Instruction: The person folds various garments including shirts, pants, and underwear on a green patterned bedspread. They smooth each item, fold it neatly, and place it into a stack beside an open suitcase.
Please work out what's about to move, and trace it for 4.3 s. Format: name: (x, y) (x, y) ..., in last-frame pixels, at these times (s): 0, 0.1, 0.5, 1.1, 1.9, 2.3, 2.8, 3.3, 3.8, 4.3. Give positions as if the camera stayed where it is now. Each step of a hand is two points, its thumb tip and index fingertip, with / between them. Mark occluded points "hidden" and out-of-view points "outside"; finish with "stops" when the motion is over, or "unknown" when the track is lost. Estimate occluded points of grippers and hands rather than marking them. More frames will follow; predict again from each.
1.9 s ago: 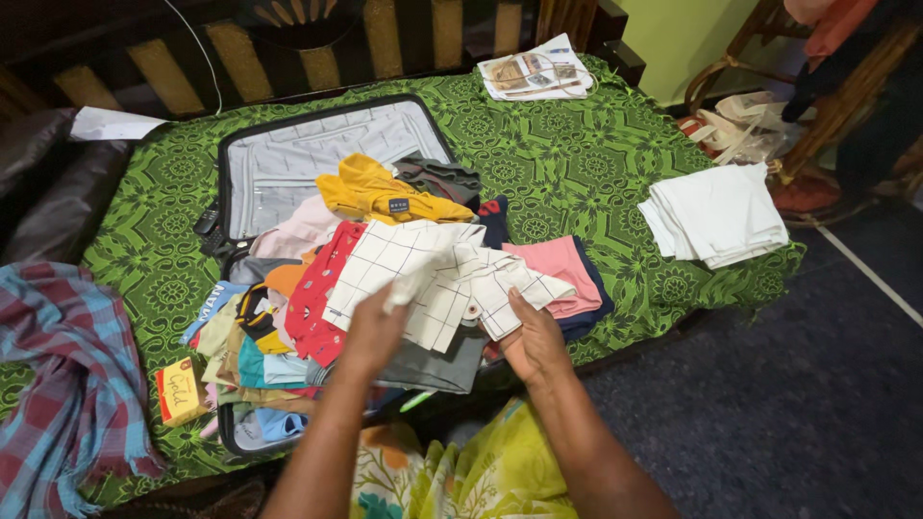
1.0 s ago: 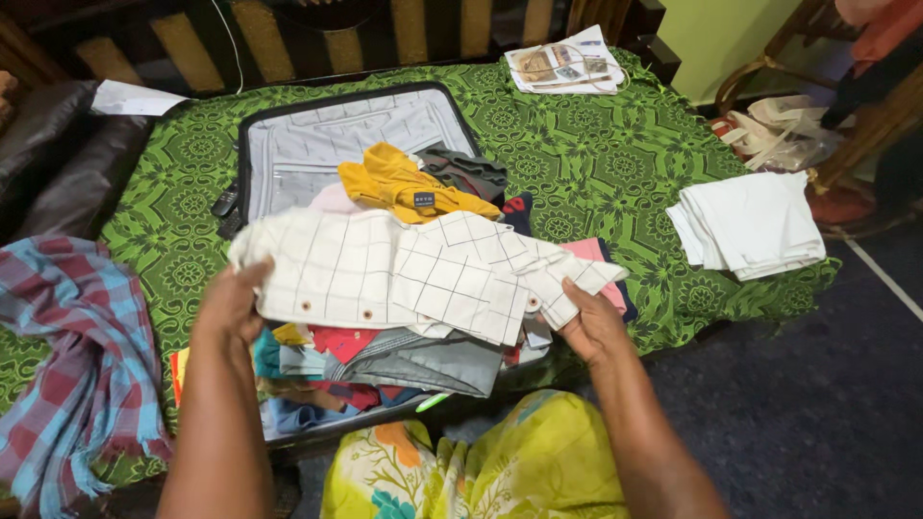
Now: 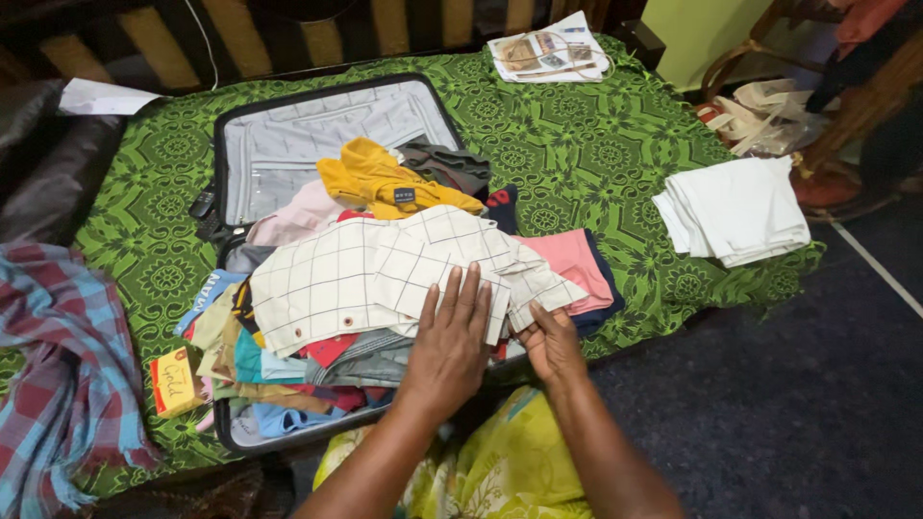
white checked shirt: (408, 274) (409, 277) (414, 273) (400, 273) (409, 273) (409, 273) (404, 275) (392, 274) (390, 264) (479, 269)
left hand: (482, 353)/(482, 283) (486, 346)/(481, 282) (353, 257)/(361, 262) (254, 278)/(246, 262) (257, 314)/(239, 309) (242, 305)/(266, 319) (264, 293)/(280, 296) (250, 292)/(251, 280) (262, 249)/(253, 232) (471, 247)/(452, 236)

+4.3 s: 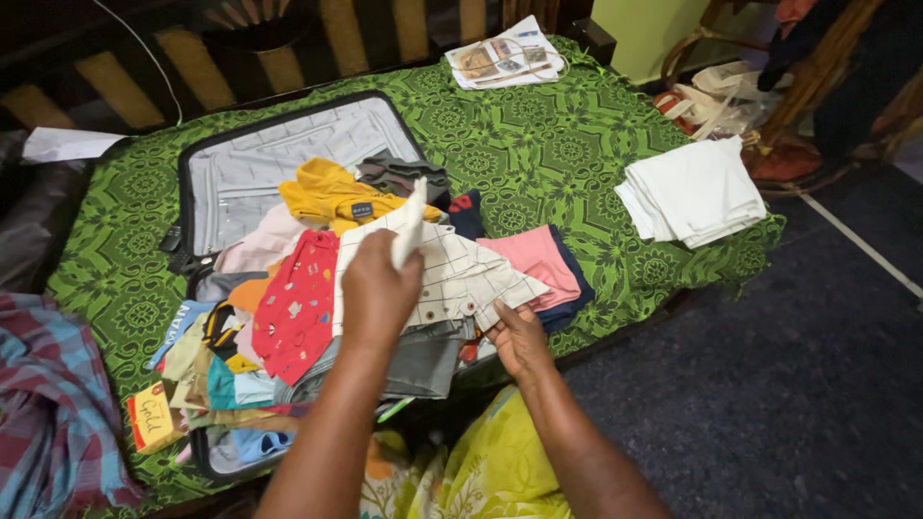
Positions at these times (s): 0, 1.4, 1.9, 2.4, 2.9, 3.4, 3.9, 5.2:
white checked shirt: (436, 271) (390, 277) (392, 282) (397, 276) (391, 282) (528, 240) (695, 134) (692, 190)
left hand: (417, 249)/(399, 241) (371, 282)/(326, 254) (362, 275)/(327, 251) (359, 277)/(325, 245) (370, 263)/(341, 237) (439, 274)/(413, 243) (421, 290)/(403, 261) (432, 287)/(416, 261)
right hand: (498, 303)/(493, 290) (425, 285)/(444, 244) (419, 280)/(438, 238) (436, 284)/(460, 247) (422, 286)/(428, 264) (564, 222)/(557, 218) (719, 116)/(715, 108) (488, 246)/(486, 230)

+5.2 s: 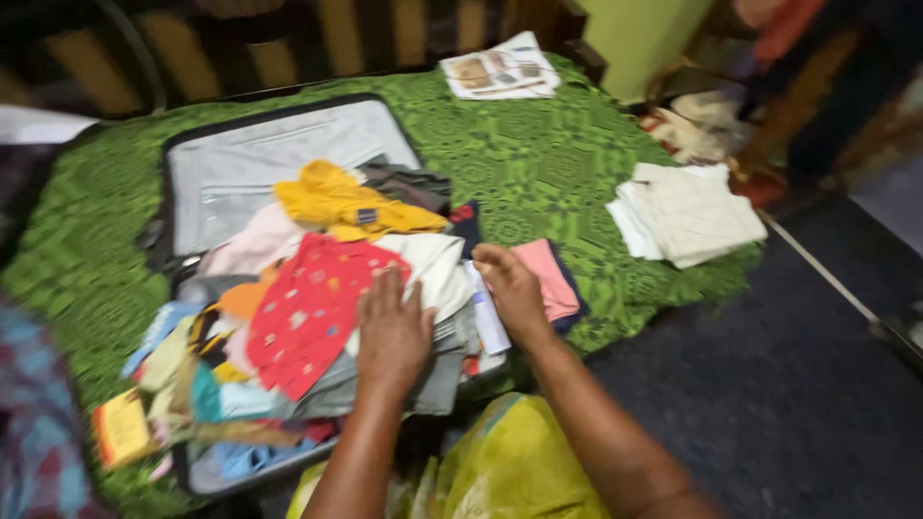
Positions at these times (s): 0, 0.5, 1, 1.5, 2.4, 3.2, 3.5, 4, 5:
red printed shorts: (314, 308) (315, 305) (313, 300) (339, 357) (343, 354) outside outside (587, 479) (396, 482)
left hand: (431, 312)/(415, 284) (331, 354)/(296, 318) (245, 323)/(254, 314) (236, 319)/(271, 305) (279, 360)/(236, 343) outside/(360, 514) outside outside/(477, 425) (442, 414)/(445, 393)
right hand: (487, 268)/(484, 251) (424, 319)/(422, 291) (426, 320)/(424, 294) (416, 321)/(428, 262) (469, 326)/(490, 275) (581, 503)/(566, 491) (658, 491)/(638, 486) (635, 409)/(615, 406) (450, 381)/(434, 352)

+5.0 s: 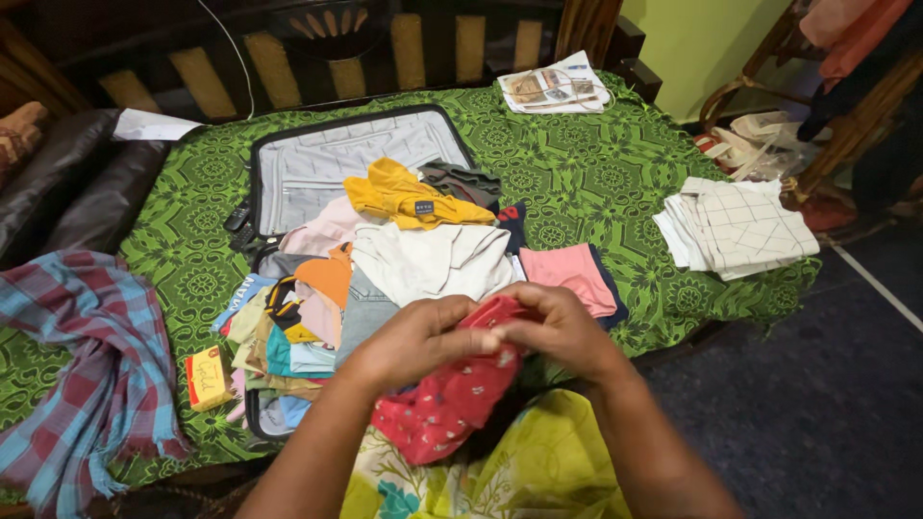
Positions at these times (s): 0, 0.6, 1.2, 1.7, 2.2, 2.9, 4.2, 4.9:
red printed shorts: (450, 392) (486, 332) (476, 348) (479, 351) (492, 331) (487, 313) (478, 304) (485, 152)
left hand: (491, 349)/(493, 337) (424, 355)/(447, 314) (412, 339)/(435, 315) (422, 344)/(412, 332) (421, 325)/(432, 310) (438, 323)/(465, 233) (495, 216)/(456, 166) (470, 127)/(428, 56)
right hand: (498, 329)/(486, 306) (582, 271)/(576, 250) (573, 312)/(563, 299) (592, 321)/(594, 309) (587, 264)/(585, 256) (556, 266)/(555, 257) (496, 284)/(537, 221) (494, 249)/(572, 189)

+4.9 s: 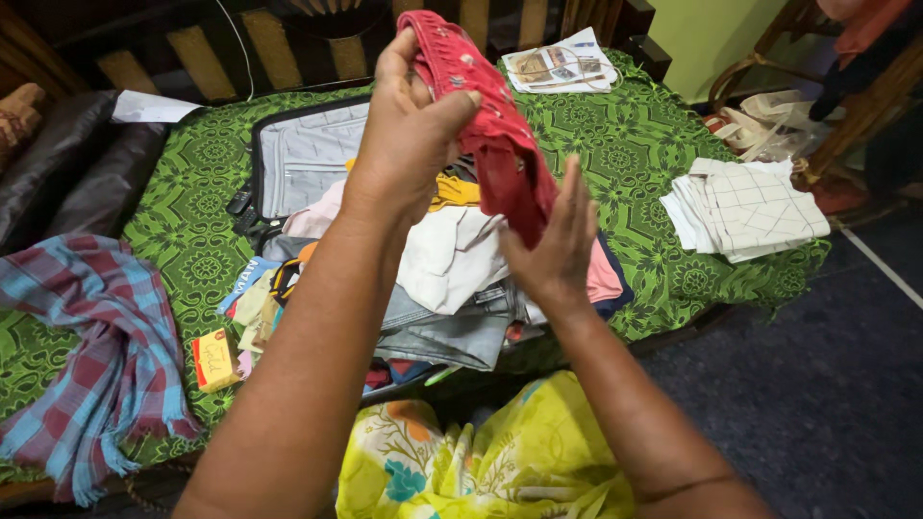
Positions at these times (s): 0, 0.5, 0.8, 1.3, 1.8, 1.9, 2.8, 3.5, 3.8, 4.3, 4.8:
red printed shorts: (487, 127) (489, 158) (493, 153) (419, 256) (429, 262) (432, 260) (433, 270) (429, 264) (427, 274) (430, 268) (424, 273)
left hand: (473, 100)/(430, 27) (489, 122)/(439, 55) (486, 117)/(436, 49) (336, 282)/(314, 237) (411, 253)/(387, 213) (419, 273)/(388, 229) (443, 314)/(385, 238) (419, 272)/(373, 237) (344, 260)/(304, 240) (445, 267)/(427, 234) (357, 275)/(319, 257)
right hand: (497, 228)/(576, 165) (468, 241)/(568, 169) (527, 218)/(559, 158) (532, 262)/(510, 233) (452, 264)/(444, 224) (410, 277)/(404, 243) (491, 227)/(486, 206) (433, 315)/(440, 268) stops

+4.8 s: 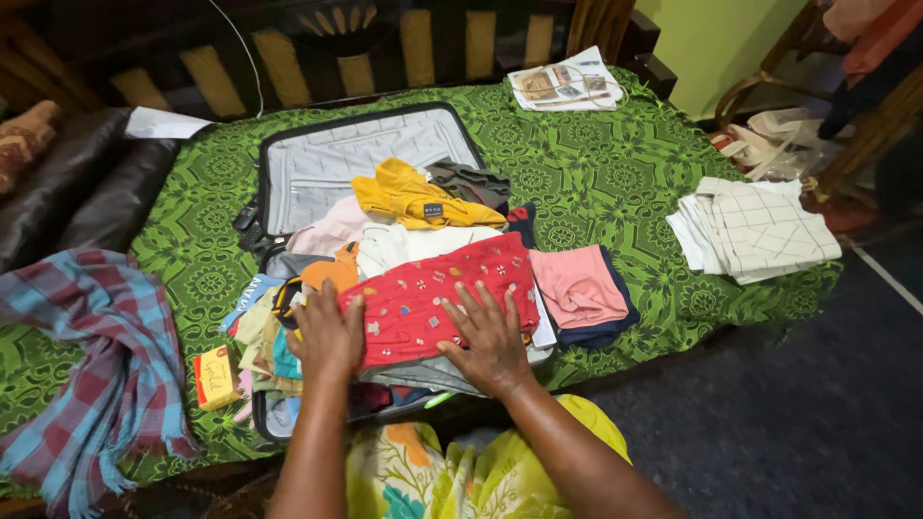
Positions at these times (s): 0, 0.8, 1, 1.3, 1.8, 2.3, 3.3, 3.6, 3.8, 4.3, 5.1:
red printed shorts: (430, 298) (428, 299) (430, 298) (430, 296) (396, 307) (440, 295) (459, 295) (460, 296) (449, 297) stops
left hand: (362, 300)/(324, 281) (355, 311)/(336, 309) (357, 302)/(334, 292) (368, 312)/(343, 281) (313, 319)/(283, 278) (385, 295)/(363, 246) (426, 280)/(430, 266) (425, 275)/(431, 263) (435, 288)/(429, 253) (417, 274)/(407, 243) (397, 272)/(394, 262)
right hand: (440, 344)/(446, 300) (442, 343)/(449, 297) (443, 342)/(449, 297) (443, 342)/(449, 297) (412, 326)/(417, 280) (405, 322)/(401, 282) (493, 283)/(497, 254) (504, 279)/(505, 246) (446, 292)/(441, 259) (434, 301)/(445, 252) (435, 299)/(445, 251)

